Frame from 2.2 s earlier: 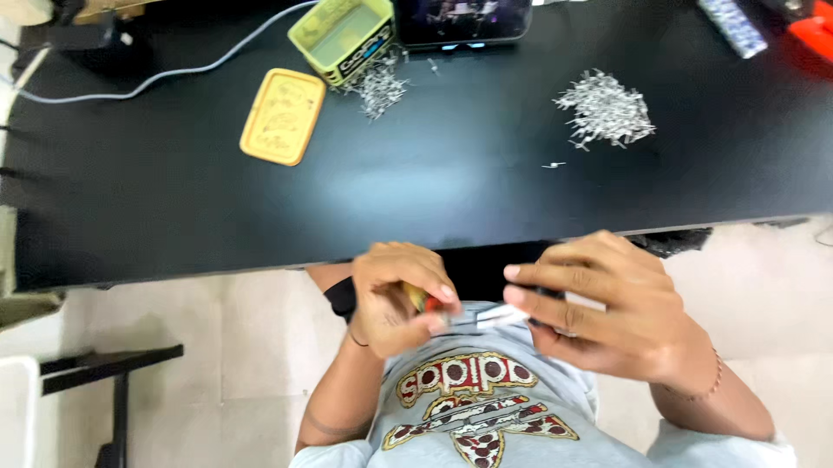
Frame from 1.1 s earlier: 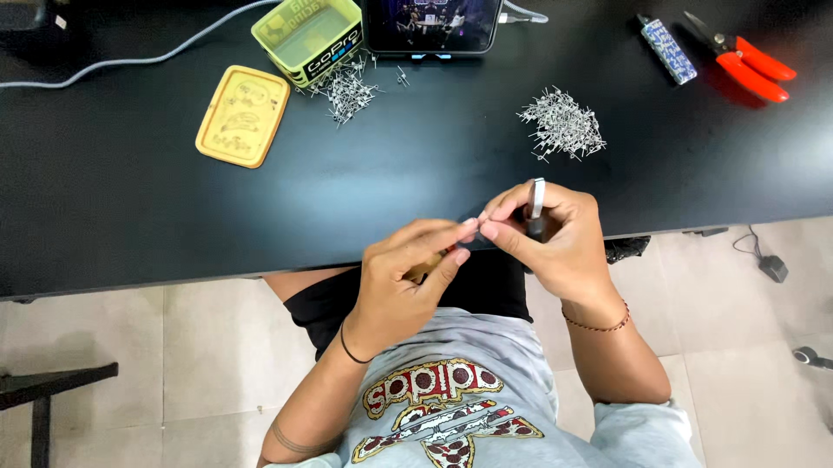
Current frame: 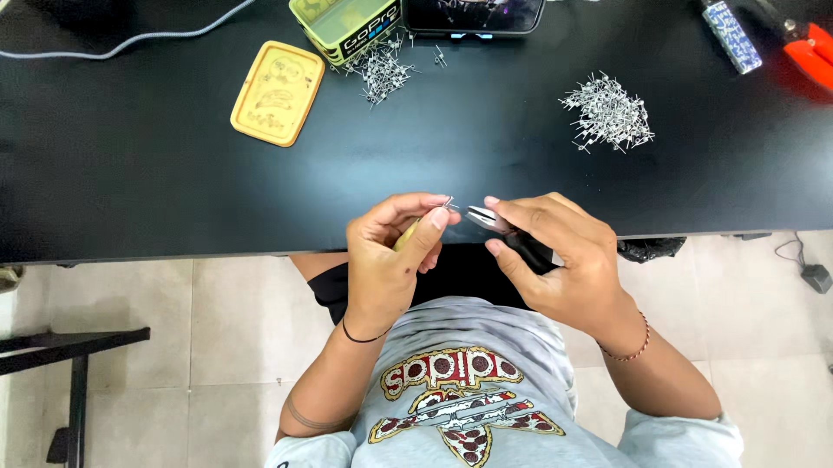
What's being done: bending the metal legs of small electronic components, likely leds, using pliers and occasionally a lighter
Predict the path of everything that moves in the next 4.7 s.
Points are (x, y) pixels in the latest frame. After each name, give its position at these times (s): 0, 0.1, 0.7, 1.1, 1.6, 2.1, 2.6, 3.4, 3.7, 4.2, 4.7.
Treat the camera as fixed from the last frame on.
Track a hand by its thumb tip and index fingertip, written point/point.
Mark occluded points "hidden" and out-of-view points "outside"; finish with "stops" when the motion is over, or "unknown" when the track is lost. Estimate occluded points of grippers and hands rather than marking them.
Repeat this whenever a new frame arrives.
wooden-handled awl with red collar: (407, 235) (409, 235) (409, 234) (412, 237) (409, 235) (409, 234) (408, 231) (413, 232) (417, 225) (426, 215) (418, 226)
small metal pin component: (450, 204) (452, 204) (452, 203) (456, 206) (455, 208) (446, 196) (449, 192) (455, 194) (456, 184) (457, 184) (460, 197)
left hand: (443, 212)/(444, 201) (444, 213)/(445, 204) (446, 211)/(447, 203) (449, 215)/(452, 206) (446, 213)/(444, 222) (431, 201)/(444, 195) (448, 214)/(447, 191) (453, 211)/(454, 192) (451, 202)/(451, 181) (451, 190)/(450, 177) (456, 213)/(452, 186)

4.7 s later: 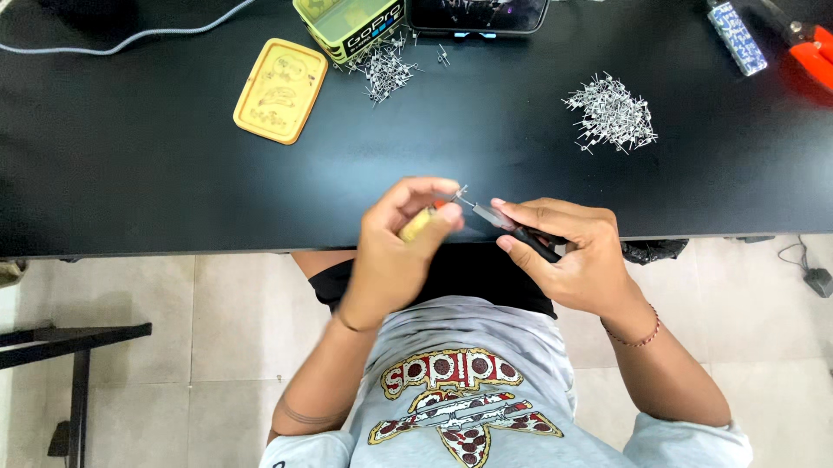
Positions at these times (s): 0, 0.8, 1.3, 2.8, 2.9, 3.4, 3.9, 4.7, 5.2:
black-handled pliers: (517, 229) (518, 227) (514, 230) (606, 151) (599, 149) (568, 204) (523, 219) (515, 226) (522, 227)
wooden-handled awl with red collar: (419, 224) (421, 229) (423, 233) (398, 186) (406, 194) (457, 232) (420, 223) stops
small metal pin component: hidden hidden hidden hidden hidden (514, 199) (465, 193) stops
left hand: (458, 212)/(454, 184) (461, 202)/(467, 191) (459, 214)/(462, 198) (423, 171)/(405, 125) (436, 179)/(422, 137) (505, 222)/(509, 197) (459, 200)/(462, 191) (462, 198)/(459, 203) (450, 194)/(454, 177)
right hand: (500, 232)/(495, 211) (502, 234)/(495, 211) (499, 238)/(494, 214) (588, 153)/(603, 151) (588, 151)/(595, 152) (516, 196)/(517, 192) (506, 226)/(499, 198) stops

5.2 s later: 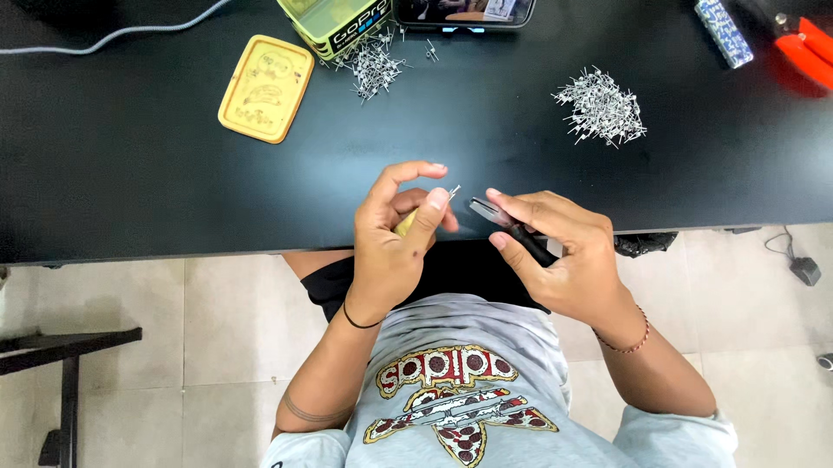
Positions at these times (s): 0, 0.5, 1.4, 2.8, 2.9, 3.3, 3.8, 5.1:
wooden-handled awl with red collar: (407, 222) (412, 224) (416, 222) (418, 227) (419, 227) (424, 244) (417, 227) (424, 227)
small metal pin component: (453, 191) (454, 191) (457, 186) (455, 197) (454, 194) (459, 200) (461, 193) (468, 199)
left hand: (439, 193)/(443, 175) (459, 209)/(458, 185) (458, 200)/(458, 180) (440, 206)/(452, 190) (455, 206)/(435, 174) (438, 209)/(454, 197) (451, 207)/(455, 191) (464, 203)/(464, 192)

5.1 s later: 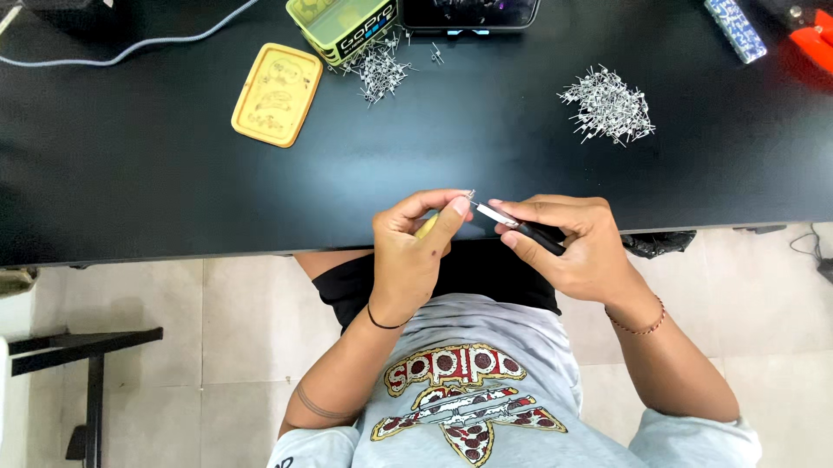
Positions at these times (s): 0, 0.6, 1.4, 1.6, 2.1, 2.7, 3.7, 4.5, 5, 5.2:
black-handled pliers: (519, 225) (515, 224) (525, 220) (579, 185) (616, 145) (567, 191) (500, 220) stops
wooden-handled awl with red collar: (427, 226) hidden hidden (381, 174) (404, 195) (455, 231) (403, 225) (407, 218) (397, 223) (402, 223)
small metal pin component: (470, 198) (460, 190) (434, 145) hidden hidden hidden hidden hidden hidden hidden
small metal pin component: hidden hidden hidden hidden hidden (510, 186) (446, 195) (450, 191) (438, 186) (440, 183)
left hand: (466, 202)/(466, 191) (455, 195)/(458, 187) (424, 161)/(428, 150) (401, 152)/(360, 85) (432, 179)/(416, 136) (495, 216)/(505, 188) (439, 201)/(440, 189) (444, 196)/(439, 197) (429, 193)/(440, 183) (444, 204)/(443, 179)
right hand: (502, 235)/(491, 211) (509, 219)/(504, 198) (515, 216)/(511, 199) (565, 188)/(569, 166) (603, 147)/(606, 141) (515, 187)/(518, 178) (476, 225)/(471, 196) stops

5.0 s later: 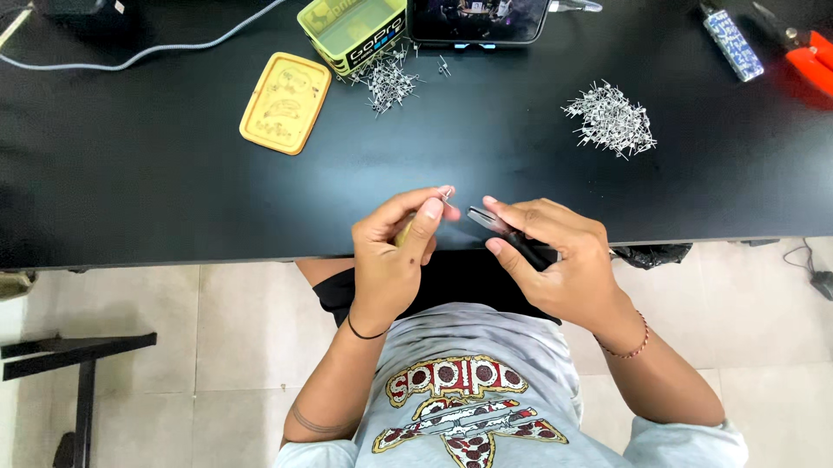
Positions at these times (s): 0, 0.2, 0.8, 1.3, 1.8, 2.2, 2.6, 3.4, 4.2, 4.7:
black-handled pliers: (510, 233) (506, 231) (505, 227) (509, 229) (519, 229) (520, 231) (521, 229) (522, 234) (527, 244) (522, 249)
wooden-handled awl with red collar: (405, 233) (411, 233) (421, 227) (428, 219) (425, 228) (426, 231) (428, 234) (432, 240) (426, 247) (425, 248)
small metal pin component: (446, 196) (448, 193) (458, 189) (460, 190) (467, 197) (471, 201) (475, 198) (475, 210) (472, 228) (469, 228)
left hand: (438, 203)/(448, 193) (452, 215)/(451, 190) (450, 203)/(452, 184) (453, 195)/(453, 183) (465, 213)/(452, 175) (458, 211)/(465, 197) (471, 207)/(475, 196) (473, 219)/(473, 204) (465, 236)/(464, 222) (463, 230)/(462, 237)
right hand: (490, 238)/(486, 211) (485, 235)/(482, 210) (490, 233)/(483, 209) (494, 237)/(488, 213) (503, 234)/(495, 212) (503, 238)/(495, 216) (505, 236)/(497, 215) (504, 242)/(497, 225) (510, 247)/(505, 224) (502, 255)/(496, 231)

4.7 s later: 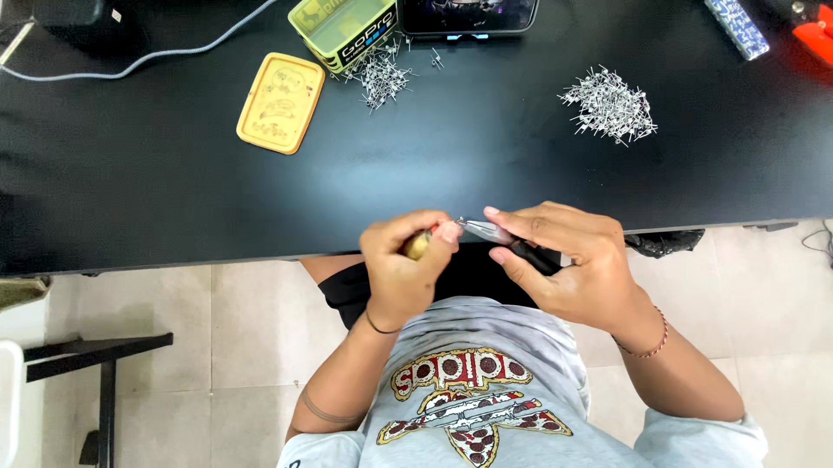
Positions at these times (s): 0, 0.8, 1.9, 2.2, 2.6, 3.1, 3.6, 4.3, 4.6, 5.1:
black-handled pliers: (513, 241) (547, 309) (621, 148) (594, 171) (565, 174) (555, 216) (507, 225) (501, 230) (503, 232) (508, 231)
wooden-handled awl with red collar: (418, 243) (419, 314) (369, 198) (372, 197) (424, 235) (444, 246) (406, 237) stops
small metal pin component: hidden hidden (558, 151) (558, 151) (525, 166) (498, 214) (447, 203) (450, 203) (453, 205) (444, 195)
left hand: (455, 224)/(455, 230) (448, 314)/(454, 299) (394, 176)/(390, 165) (395, 173)/(392, 167) (457, 220)/(467, 197) (493, 237)/(492, 210) (442, 212)/(446, 204) (447, 209)/(449, 214) (447, 208)/(449, 213) (436, 211)/(449, 196)
right hand: (493, 248)/(486, 223) (526, 311)/(523, 274) (612, 154)/(604, 138) (567, 171)/(573, 172) (529, 175)/(529, 166) (490, 226)/(502, 219) (490, 233)/(482, 208) (483, 236)/(478, 213) (490, 241)/(480, 215) (488, 236)/(489, 222)

